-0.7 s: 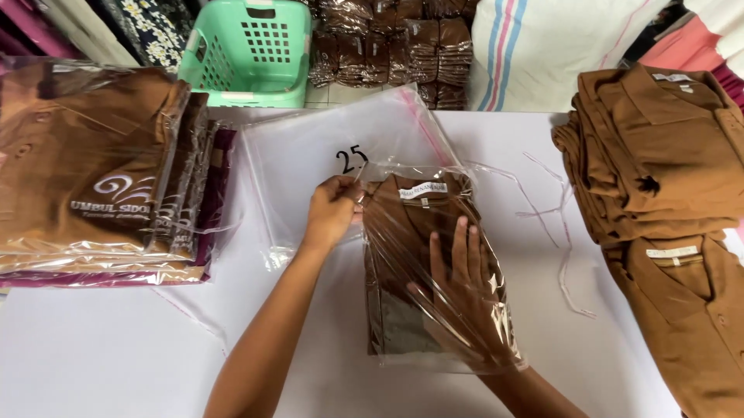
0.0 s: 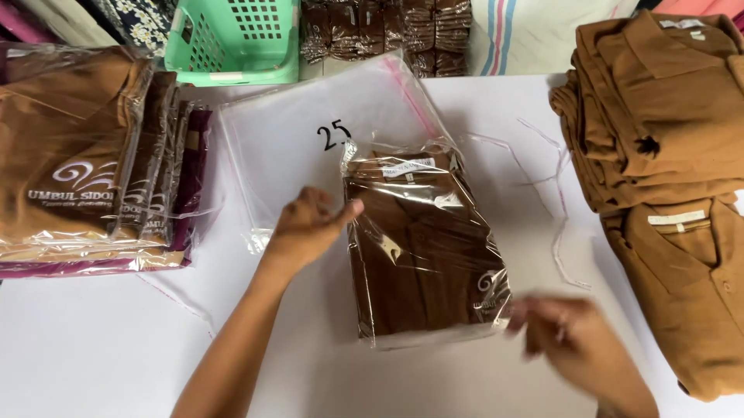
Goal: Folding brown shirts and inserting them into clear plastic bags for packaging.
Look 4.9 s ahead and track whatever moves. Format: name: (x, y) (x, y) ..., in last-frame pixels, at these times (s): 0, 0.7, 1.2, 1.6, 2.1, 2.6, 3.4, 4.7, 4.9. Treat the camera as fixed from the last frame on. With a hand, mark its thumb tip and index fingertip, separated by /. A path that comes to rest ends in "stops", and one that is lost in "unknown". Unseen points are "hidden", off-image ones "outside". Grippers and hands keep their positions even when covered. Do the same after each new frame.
folded brown shirt in clear plastic bag: (423, 246) (428, 249) (431, 247) (432, 251) (433, 257) (429, 261) (428, 268) (417, 265) (416, 268)
left hand: (361, 204)/(330, 206) (360, 282)/(346, 260) (359, 293)/(354, 262) (371, 275)/(359, 256) (373, 210)/(348, 204) (369, 207)/(359, 195) (356, 187)/(356, 179) (353, 296)/(345, 300) (344, 292)/(341, 298)
right hand: (530, 320)/(497, 323) (496, 255)/(490, 257) (495, 271)/(501, 258) (498, 291)/(500, 281) (488, 217)/(490, 212) (476, 201)/(485, 193) (453, 172)/(457, 173) (500, 277)/(491, 262) (496, 284)/(497, 269)

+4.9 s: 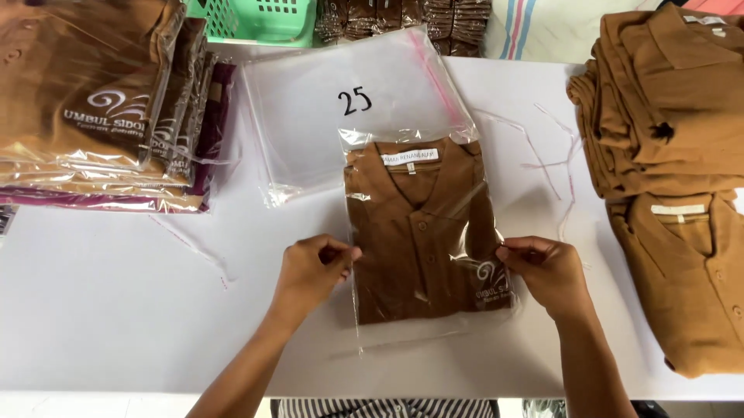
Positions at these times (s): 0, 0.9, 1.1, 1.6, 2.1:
folded brown shirt in clear plastic bag: (424, 233) (420, 265) (421, 257) (424, 270) (423, 283)
left hand: (353, 250)/(350, 256) (340, 257)/(342, 256) (341, 257)/(352, 254) (347, 286)/(343, 281) (360, 253)/(354, 235)
right hand: (500, 256)/(502, 242) (504, 284)/(496, 265) (518, 294)/(493, 273) (515, 328)/(501, 295) (481, 276)/(475, 260)

